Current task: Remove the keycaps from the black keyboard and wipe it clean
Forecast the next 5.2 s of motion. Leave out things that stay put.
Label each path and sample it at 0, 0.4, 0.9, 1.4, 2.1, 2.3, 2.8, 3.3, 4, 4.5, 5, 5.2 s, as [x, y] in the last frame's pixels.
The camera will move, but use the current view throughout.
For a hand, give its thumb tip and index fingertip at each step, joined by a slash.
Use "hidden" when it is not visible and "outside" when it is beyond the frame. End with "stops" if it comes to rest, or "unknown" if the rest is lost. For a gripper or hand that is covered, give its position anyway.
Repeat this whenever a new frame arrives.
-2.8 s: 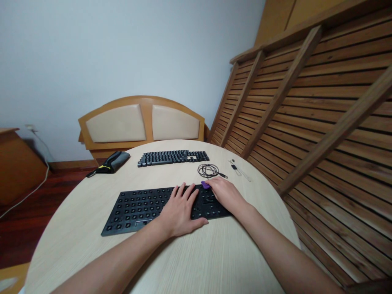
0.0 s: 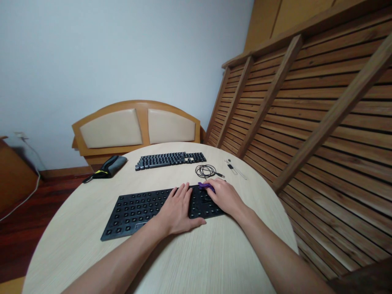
purple cleaning cloth: [206, 186] [196, 188] [195, 189] [201, 186] [196, 194] [196, 197] [206, 215] [202, 214] [213, 221] [205, 207] [205, 206] [216, 191]
right hand: [208, 187]/[203, 185] [203, 189]/[194, 186] [201, 191]/[196, 190] [202, 188]/[197, 184] [199, 192]/[197, 195] [196, 195]/[197, 197] [210, 211]/[205, 214] [205, 213]/[203, 215] [214, 219]/[208, 219] [212, 208]/[207, 207] [209, 209]/[203, 207] [213, 193]/[211, 192]

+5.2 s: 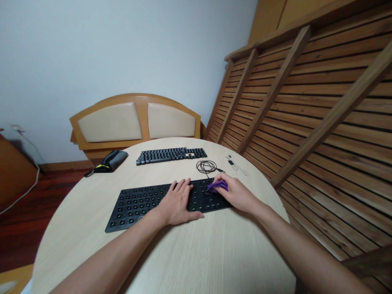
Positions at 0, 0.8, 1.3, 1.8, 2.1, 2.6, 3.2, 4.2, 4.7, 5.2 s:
purple cleaning cloth: [217, 186] [216, 188] [205, 180] [205, 188] [213, 177] [208, 179] [207, 179] [217, 186] [223, 194] [233, 191]
right hand: [214, 188]/[212, 187] [216, 191]/[212, 188] [208, 181]/[203, 180] [210, 186]/[202, 187] [215, 179]/[207, 176] [208, 181]/[203, 179] [211, 182]/[206, 179] [215, 189]/[216, 190] [222, 196]/[217, 194] [231, 188]/[228, 188]

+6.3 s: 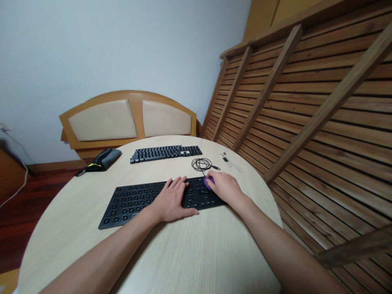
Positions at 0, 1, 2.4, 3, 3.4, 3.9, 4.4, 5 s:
purple cleaning cloth: [209, 182] [213, 184] [197, 184] [205, 174] [197, 179] [212, 174] [202, 177] [206, 184]
right hand: [208, 179]/[208, 180] [217, 184]/[211, 181] [200, 184]/[193, 181] [207, 177]/[202, 172] [204, 179]/[197, 176] [215, 176]/[209, 171] [207, 179]/[199, 175] [210, 186]/[203, 184]

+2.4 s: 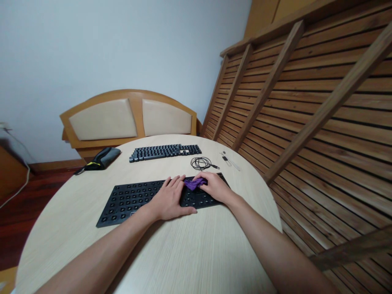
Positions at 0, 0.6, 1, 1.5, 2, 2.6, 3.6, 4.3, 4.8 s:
purple cleaning cloth: [195, 183] [204, 172] [195, 178] [210, 173] [200, 176] [205, 183] [203, 184] [211, 193] [205, 196]
right hand: [199, 183]/[192, 180] [206, 175]/[201, 171] [203, 178]/[196, 175] [213, 174]/[207, 170] [206, 178]/[198, 174] [209, 185]/[202, 182] [207, 186]/[197, 182] [214, 199]/[209, 196] [210, 203]/[204, 200]

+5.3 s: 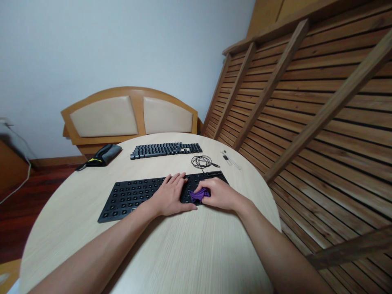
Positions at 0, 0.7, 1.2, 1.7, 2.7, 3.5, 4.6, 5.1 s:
purple cleaning cloth: [200, 194] [204, 175] [193, 182] [195, 190] [213, 172] [207, 188] [213, 187] [214, 177]
left hand: [197, 209]/[189, 181] [198, 209]/[189, 180] [197, 209]/[190, 179] [197, 209]/[189, 180] [193, 203]/[186, 177] stops
right hand: [202, 198]/[195, 196] [204, 178]/[200, 174] [200, 181]/[190, 180] [200, 190]/[192, 189] [213, 174]/[209, 170] [209, 190]/[204, 188] [216, 190]/[214, 190] [216, 179]/[211, 176]

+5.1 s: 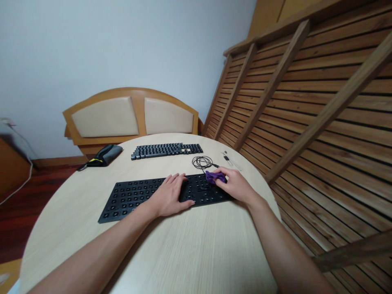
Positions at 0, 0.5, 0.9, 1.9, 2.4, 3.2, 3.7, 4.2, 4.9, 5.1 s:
purple cleaning cloth: [215, 177] [213, 184] [206, 194] [211, 186] [207, 186] [210, 184] [203, 191] [207, 189] [208, 189] [213, 187]
right hand: [216, 180]/[211, 177] [212, 186]/[210, 183] [206, 199]/[204, 195] [211, 189]/[205, 188] [206, 188]/[202, 186] [207, 189]/[205, 186] [203, 193]/[198, 191] [207, 190]/[202, 189] [210, 193]/[204, 191] [216, 192]/[211, 192]

